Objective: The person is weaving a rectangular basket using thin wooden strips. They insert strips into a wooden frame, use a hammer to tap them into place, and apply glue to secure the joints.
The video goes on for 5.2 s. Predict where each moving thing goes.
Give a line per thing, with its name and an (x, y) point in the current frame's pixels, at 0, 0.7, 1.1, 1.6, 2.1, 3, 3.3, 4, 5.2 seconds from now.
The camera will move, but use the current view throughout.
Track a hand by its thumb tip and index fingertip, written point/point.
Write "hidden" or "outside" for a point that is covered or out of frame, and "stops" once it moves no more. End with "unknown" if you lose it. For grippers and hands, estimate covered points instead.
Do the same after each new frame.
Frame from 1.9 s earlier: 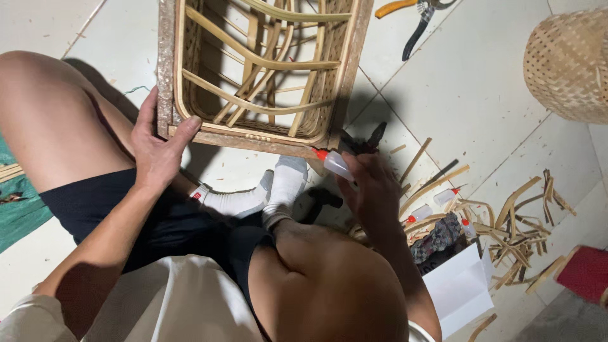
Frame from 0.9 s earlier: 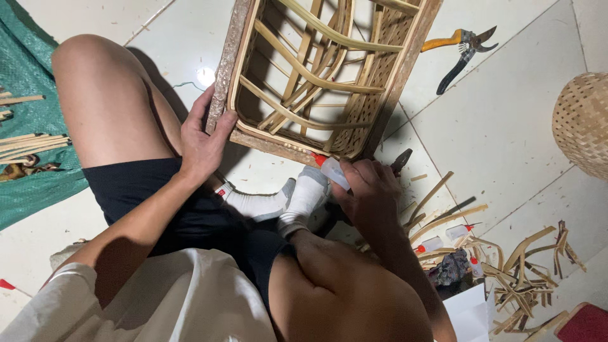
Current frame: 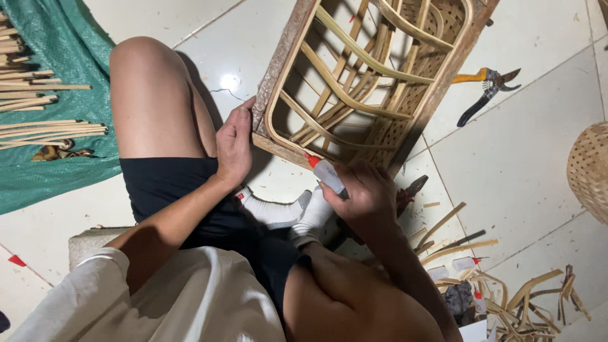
wooden frame with woven rectangular basket: (371, 68) (371, 63) (366, 64) (362, 64) (360, 62) (363, 52) (364, 51) (363, 54) (362, 56)
small glue bottle with red nozzle: (326, 174) (325, 135) (302, 86) (288, 79) (315, 35) outside outside outside outside
left hand: (243, 110)/(254, 99) (241, 109)/(253, 99) (238, 109)/(251, 99) (238, 112)/(251, 101) (239, 113)/(251, 102) (241, 114)/(251, 103) (240, 113)/(251, 102) (245, 115)/(254, 103) (257, 118)/(255, 98)
right hand: (327, 185)/(335, 165) (335, 150)/(334, 124) (310, 88)/(302, 70) (294, 67)/(286, 60) (338, 15)/(315, 11) outside outside outside outside

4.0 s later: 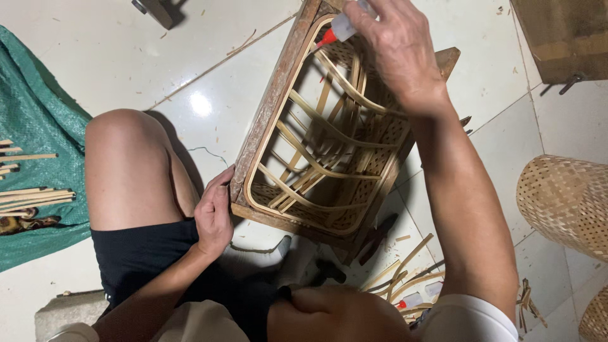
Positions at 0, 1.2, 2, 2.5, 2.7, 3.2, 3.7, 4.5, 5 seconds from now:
small glue bottle with red nozzle: (344, 26) outside (385, 35) (400, 56) (417, 65) (425, 71) (444, 81) (453, 91) (406, 59)
left hand: (221, 188)/(230, 172) (234, 188)/(231, 168) (236, 185)/(233, 166) (236, 184)/(233, 166) stops
right hand: (370, 21)/(348, 7) outside (395, 52)/(401, 25) (408, 71)/(416, 46) (419, 82)/(430, 56) (425, 88)/(438, 60) (444, 95)/(457, 72) (447, 105)/(464, 84) (408, 76)/(421, 47)

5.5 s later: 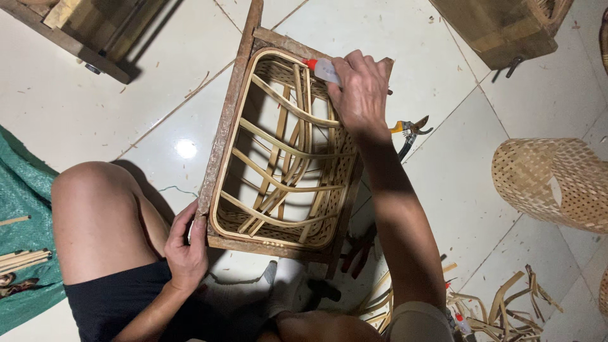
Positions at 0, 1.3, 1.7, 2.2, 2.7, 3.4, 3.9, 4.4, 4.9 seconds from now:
wooden frame with woven rectangular basket: (285, 150) (285, 143) (286, 139) (287, 141) (284, 143) (282, 151) (289, 156) (284, 162) (284, 162)
small glue bottle with red nozzle: (326, 70) (369, 146) (363, 172) (358, 197) (351, 214) (341, 250) (345, 279) (353, 264) (354, 267)
left hand: (201, 220)/(198, 202) (195, 214)/(192, 199) (196, 210)/(194, 196) (196, 211)/(193, 196) (194, 211)/(193, 199) (195, 214)/(193, 200) (218, 221)/(202, 193) (229, 226)/(205, 191) (228, 225)/(205, 191)
right hand: (335, 82)/(337, 60) (378, 145)/(361, 155) (370, 171)/(360, 177) (363, 195)/(354, 203) (357, 216)/(347, 223) (345, 251)/(337, 256) (342, 285)/(342, 279) (353, 274)/(362, 257) (354, 276)/(361, 260)

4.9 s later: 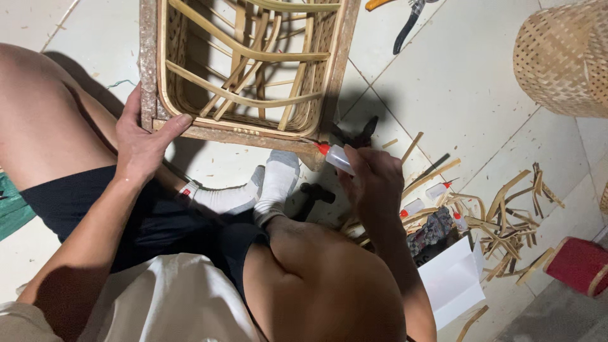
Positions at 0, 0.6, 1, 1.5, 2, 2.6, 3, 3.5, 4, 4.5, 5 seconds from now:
wooden frame with woven rectangular basket: (249, 36) (250, 38) (252, 39) (259, 38) (263, 38) (257, 31) (251, 28) (248, 19) (244, 20) (242, 16) (244, 14)
small glue bottle with red nozzle: (338, 159) (325, 161) (308, 160) (291, 157) (271, 157) (244, 153) (234, 149) (179, 57) (161, 53) (155, 0) outside
left hand: (188, 118)/(154, 77) (188, 122)/(151, 80) (188, 125)/(149, 81) (189, 127)/(148, 83) (158, 111)/(149, 87) (142, 108)/(149, 91) (134, 109)/(147, 92) (130, 109)/(143, 93) (125, 111)/(141, 93) (129, 113)/(141, 95) (132, 113)/(143, 95)
right hand: (339, 170)/(346, 149) (325, 172)/(331, 151) (309, 173)/(315, 150) (296, 171)/(299, 148) (276, 170)/(275, 146) (253, 167)/(249, 144) (242, 161)/(240, 139) (191, 49)/(169, 35) (163, 29)/(148, 25) outside outside

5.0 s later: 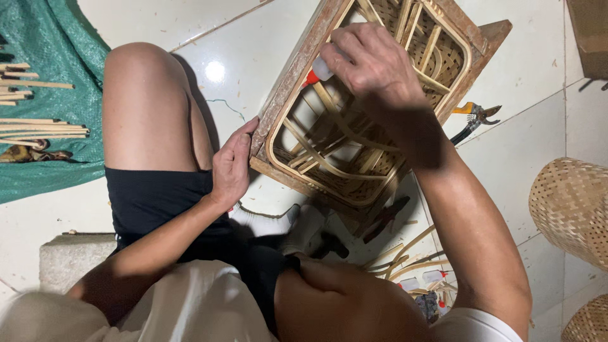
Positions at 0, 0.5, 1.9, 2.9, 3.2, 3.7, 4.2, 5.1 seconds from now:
small glue bottle with red nozzle: (323, 68) (360, 21) outside outside outside outside (458, 15) (468, 17)
left hand: (245, 137)/(255, 122) (244, 135)/(254, 121) (245, 132)/(254, 117) (245, 130)/(254, 114) (243, 129)/(253, 114) (245, 127)/(253, 112) stops
right hand: (342, 59)/(327, 44) (387, 14)/(369, 4) outside outside (442, 13)/outside (449, 10)/outside (461, 37)/(476, 8) (473, 37)/(488, 8)

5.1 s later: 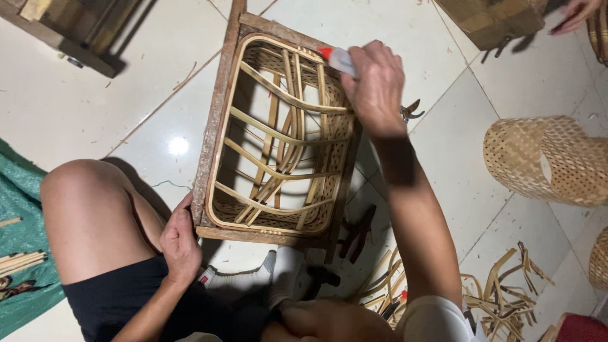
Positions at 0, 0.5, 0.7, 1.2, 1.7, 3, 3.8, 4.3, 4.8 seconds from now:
wooden frame with woven rectangular basket: (282, 136) (284, 134) (284, 134) (282, 128) (285, 122) (284, 133) (282, 138) (277, 139) (278, 142)
small glue bottle with red nozzle: (341, 61) (364, 72) (361, 71) (383, 120) (363, 143) (346, 192) (335, 225) (329, 237) (344, 249)
left hand: (182, 211)/(191, 194) (179, 210)/(189, 193) (179, 210)/(190, 194) (178, 199)/(186, 187) (195, 182)/(180, 163) (200, 183)/(184, 165) (200, 187)/(184, 168) (197, 186)/(184, 169) (191, 206)/(174, 190)
right hand: (353, 74)/(353, 50) (373, 86)/(375, 60) (369, 84)/(372, 60) (384, 129)/(374, 128) (372, 142)/(352, 143) (351, 193)/(339, 197) (339, 227)/(329, 228) (334, 238)/(323, 239) (339, 259)/(353, 244)

